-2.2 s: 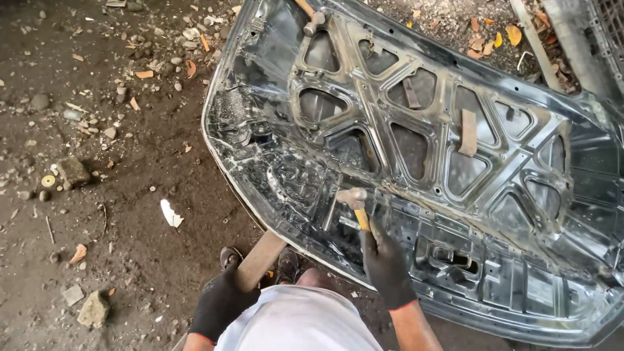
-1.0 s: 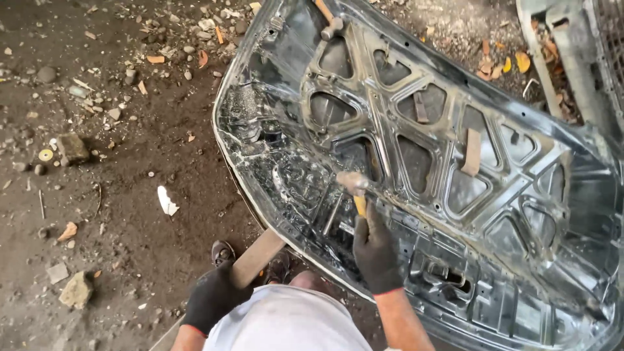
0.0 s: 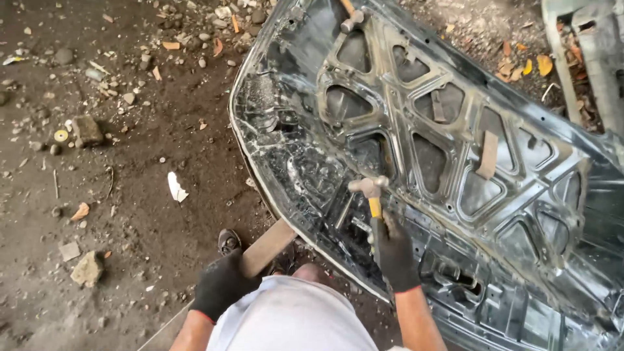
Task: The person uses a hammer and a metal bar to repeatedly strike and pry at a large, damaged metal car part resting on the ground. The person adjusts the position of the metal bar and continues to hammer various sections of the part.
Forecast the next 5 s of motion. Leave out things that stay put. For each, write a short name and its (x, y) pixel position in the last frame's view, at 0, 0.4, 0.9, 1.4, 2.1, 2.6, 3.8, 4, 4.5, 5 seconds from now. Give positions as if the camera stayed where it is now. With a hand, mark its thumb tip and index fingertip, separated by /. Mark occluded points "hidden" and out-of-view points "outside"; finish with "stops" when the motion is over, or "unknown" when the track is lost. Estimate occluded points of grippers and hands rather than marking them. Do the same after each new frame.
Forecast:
ball-peen hammer with yellow and black handle: (375, 209) (351, 230) (338, 218) (360, 226) (358, 230) (354, 230) (355, 231) (365, 229) (358, 228) (358, 227)
long flat rusty metal bar: (246, 267) (243, 272) (241, 275) (237, 284) (245, 282) (243, 287) (242, 276) (241, 275) stops
left hand: (260, 280)/(244, 260) (256, 282)/(243, 263) (252, 283)/(241, 266) (243, 297)/(235, 260) (257, 291)/(241, 275) (253, 293)/(235, 271) (242, 281)/(238, 269) (240, 280)/(234, 261) (240, 278)/(232, 259) (246, 274)/(237, 255)
right hand: (376, 220)/(376, 211) (351, 242)/(353, 224) (344, 232)/(345, 216) (364, 239)/(364, 221) (361, 243)/(363, 228) (357, 243)/(359, 227) (358, 244)/(360, 226) (367, 242)/(369, 225) (362, 241)/(364, 226) (359, 239)/(360, 224)

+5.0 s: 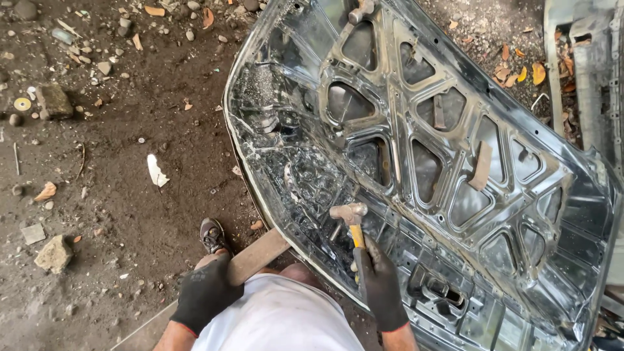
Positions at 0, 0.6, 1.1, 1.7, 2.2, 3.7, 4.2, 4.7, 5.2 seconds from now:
ball-peen hammer with yellow and black handle: (357, 237) (327, 233) (331, 228) (310, 224) (325, 226) (306, 241) (296, 221) (322, 223) (300, 211)
long flat rusty metal bar: (233, 274) (226, 266) (219, 248) (203, 233) (197, 224) (192, 207) (192, 207) (200, 204) (201, 198)
left hand: (239, 278)/(229, 258) (231, 272)/(226, 253) (227, 264)/(218, 243) (210, 253)/(211, 229) (202, 245)/(207, 216) (194, 217)/(206, 199) (202, 218)/(206, 203) (208, 219)/(210, 202) (206, 220)/(214, 198)
right hand: (358, 250)/(359, 233) (327, 247)/(336, 227) (322, 243)/(335, 224) (314, 238)/(329, 219) (321, 240)/(330, 223) (296, 255)/(315, 242) (289, 235)/(308, 217) (304, 236)/(325, 223) (299, 228)/(316, 214)

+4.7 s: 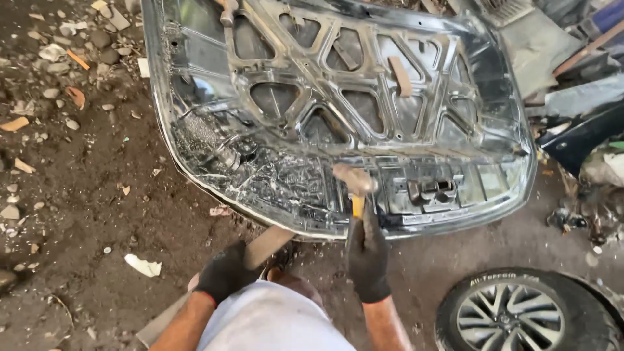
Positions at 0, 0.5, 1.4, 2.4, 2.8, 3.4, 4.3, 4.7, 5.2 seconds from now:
ball-peen hammer with yellow and black handle: (358, 207) (333, 210) (346, 213) (350, 208) (346, 209) (348, 201) (335, 205) (343, 203) (339, 192)
long flat rusty metal bar: (240, 264) (237, 259) (240, 269) (254, 274) (253, 269) (253, 272) (254, 277) (253, 275) (249, 273)
left hand: (257, 270)/(246, 256) (256, 272)/(246, 251) (262, 273)/(249, 256) (268, 274)/(245, 262) (262, 273)/(239, 247) (273, 272)/(252, 263) stops
right hand: (352, 226)/(359, 205) (342, 222)/(346, 203) (346, 227)/(351, 205) (355, 219)/(356, 197) (353, 222)/(353, 204) (351, 218)/(350, 198) (339, 213)/(338, 193) (345, 215)/(345, 193) (343, 201)/(345, 184)

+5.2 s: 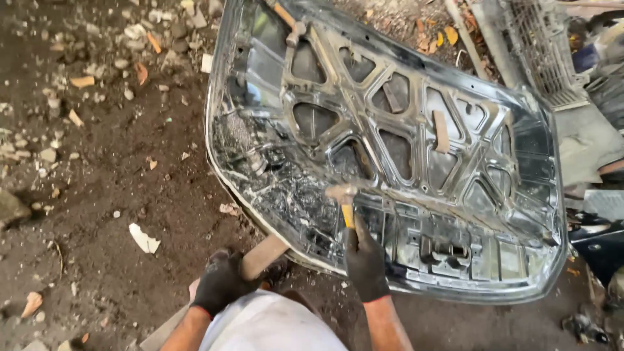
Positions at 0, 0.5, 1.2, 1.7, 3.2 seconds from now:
ball-peen hammer with yellow and black handle: (348, 216) (364, 217) (331, 219) (351, 228) (380, 254)
left hand: (263, 278)/(247, 256) (264, 278)/(248, 258) (264, 276)/(249, 255) (263, 280)/(247, 256) (236, 320)/(215, 298)
right hand: (350, 227)/(356, 210) (361, 235)/(368, 213) (334, 233)/(338, 214) (351, 249)/(352, 236) (375, 269)/(374, 264)

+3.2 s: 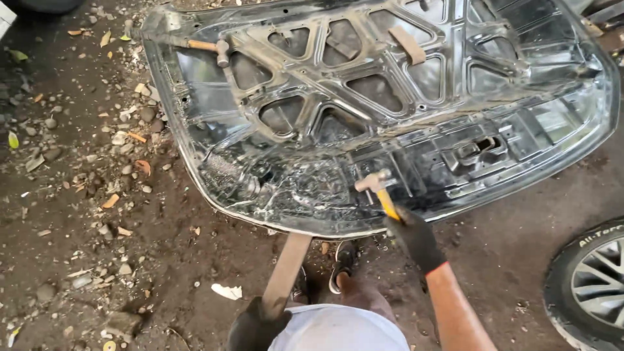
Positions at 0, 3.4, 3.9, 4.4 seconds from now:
ball-peen hammer with yellow and black handle: (387, 205) (385, 230) stops
long flat rusty metal bar: (280, 286) (286, 301) (283, 322) (280, 314)
left hand: (284, 321)/(262, 309) (286, 323)/(291, 316) (298, 263)/(307, 271) (299, 258)/(303, 266)

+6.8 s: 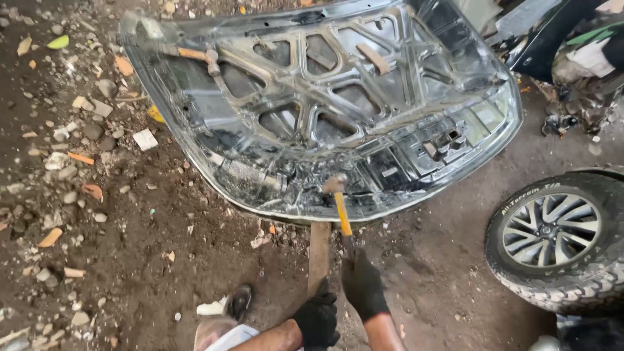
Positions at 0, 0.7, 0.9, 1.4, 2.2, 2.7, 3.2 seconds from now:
ball-peen hammer with yellow and black handle: (345, 224) (352, 232) (379, 278) (365, 324) (341, 214) (365, 210) (361, 205)
long flat rusty metal bar: (318, 281) (311, 285) (318, 291) (320, 294) (312, 287) (314, 285) (318, 284)
left hand: (336, 338)/(326, 328) (330, 344)/(321, 334) (342, 347)/(333, 336) (335, 329)/(325, 321) (326, 322)/(331, 315) (326, 326)/(321, 321) (327, 325)/(323, 321)
right hand: (350, 261)/(357, 252) (346, 272)/(353, 270) (359, 317)/(364, 320) (358, 333)/(354, 334) (336, 250)/(340, 255) (349, 247)/(353, 245) (347, 239)/(350, 243)

